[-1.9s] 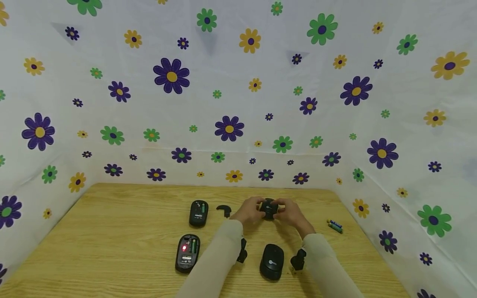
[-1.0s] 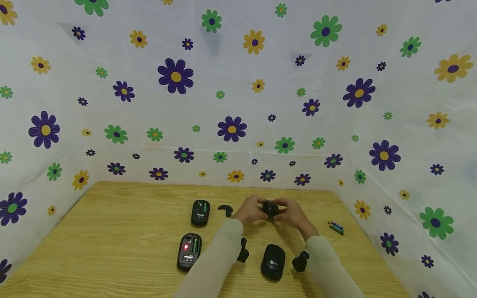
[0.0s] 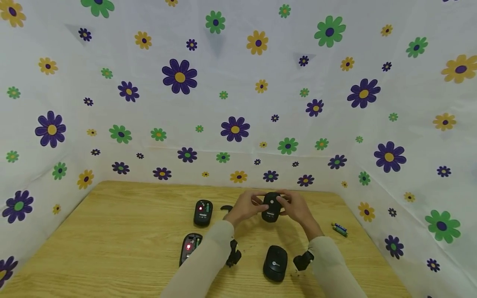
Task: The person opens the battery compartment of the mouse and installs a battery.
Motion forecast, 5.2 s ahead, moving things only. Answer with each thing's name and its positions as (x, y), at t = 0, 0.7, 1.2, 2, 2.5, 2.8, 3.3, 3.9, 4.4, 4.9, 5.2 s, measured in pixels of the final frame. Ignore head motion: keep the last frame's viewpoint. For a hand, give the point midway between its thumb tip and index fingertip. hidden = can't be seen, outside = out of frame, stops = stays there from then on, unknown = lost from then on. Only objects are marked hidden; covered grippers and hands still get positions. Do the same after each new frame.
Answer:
black wireless mouse: (271, 207) (266, 208) (265, 211) (266, 212) (265, 214) (265, 217) stops
curved black battery cover: hidden hidden hidden hidden (269, 198) (270, 197) (279, 196) (288, 205) (294, 214) stops
left hand: (269, 199) (264, 200) (263, 202) (264, 205) (263, 206) stops
right hand: (276, 194) (269, 198) (267, 200) (268, 200) (269, 198) (271, 196) (278, 194) (287, 203) (293, 212) (296, 214) (297, 214)

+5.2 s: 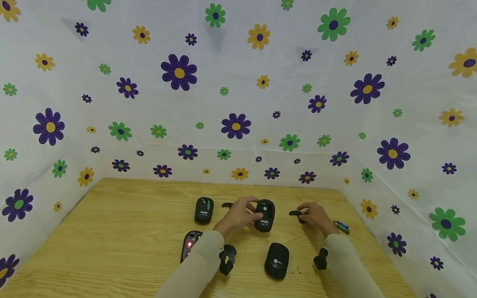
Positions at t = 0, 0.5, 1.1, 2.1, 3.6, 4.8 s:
green battery: (343, 228) (343, 228) (343, 228) hidden (325, 218) (292, 209)
right hand: (298, 211) (299, 211) (329, 214) (337, 222) (317, 211) (288, 202)

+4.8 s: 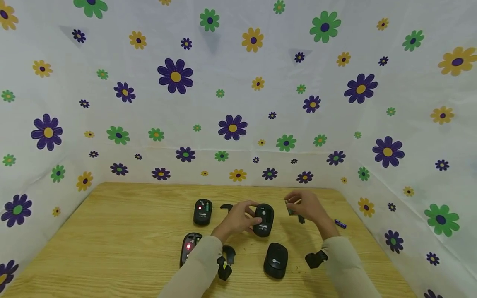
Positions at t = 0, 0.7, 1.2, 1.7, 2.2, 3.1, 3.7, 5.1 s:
green battery: (289, 209) (280, 208) (274, 209) (271, 210) (270, 214) stops
right hand: (285, 201) (278, 201) (273, 201) (271, 202) (271, 204) (269, 208) (268, 204) (267, 203)

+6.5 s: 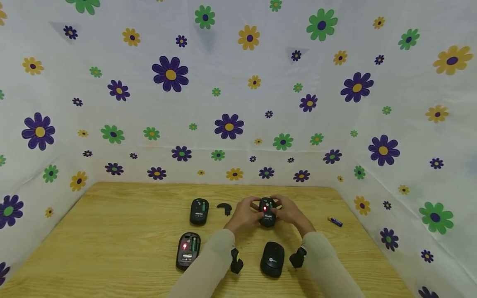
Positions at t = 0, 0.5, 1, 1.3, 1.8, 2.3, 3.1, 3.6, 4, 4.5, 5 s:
black wireless mouse with white logo: (272, 259) (272, 259) (272, 259) (272, 259) (272, 259) (272, 259) (272, 259) (272, 259) (271, 256) (268, 252) (266, 244)
left hand: (264, 205) (263, 205) (264, 205) (264, 204) (262, 205) (266, 217) (268, 233) (269, 239) (270, 241) (268, 237) (265, 231)
right hand: (271, 203) (272, 202) (273, 202) (273, 202) (280, 205) (282, 217) (280, 237) (277, 242) (275, 241) (270, 240) (269, 235)

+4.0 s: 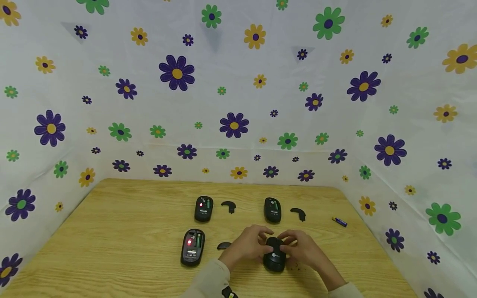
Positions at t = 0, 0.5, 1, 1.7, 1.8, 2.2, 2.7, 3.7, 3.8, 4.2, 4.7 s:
black wireless mouse with white logo: (274, 254) (272, 251) (270, 242) (267, 234) (266, 233) (264, 230) (266, 232) (266, 236) stops
left hand: (274, 239) (272, 236) (269, 229) (263, 223) (263, 223) (261, 222) (263, 219) (263, 224) stops
right hand: (279, 240) (274, 239) (272, 234) (270, 233) (270, 233) (267, 227) (269, 220) (267, 223) (267, 223) (266, 222) (269, 218)

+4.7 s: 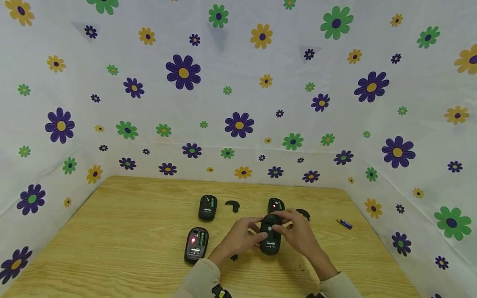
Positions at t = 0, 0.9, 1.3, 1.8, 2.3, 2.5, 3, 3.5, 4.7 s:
curved black battery cover: (274, 219) (296, 227) (306, 238) (310, 248) stops
blue battery: (345, 223) (345, 223) (345, 223) (345, 223) (345, 223) (345, 223) (343, 221) (341, 219) (320, 218)
right hand: (273, 218) (294, 224) (303, 234) (307, 242) (307, 244) (309, 243) (327, 216) (337, 215) (313, 210)

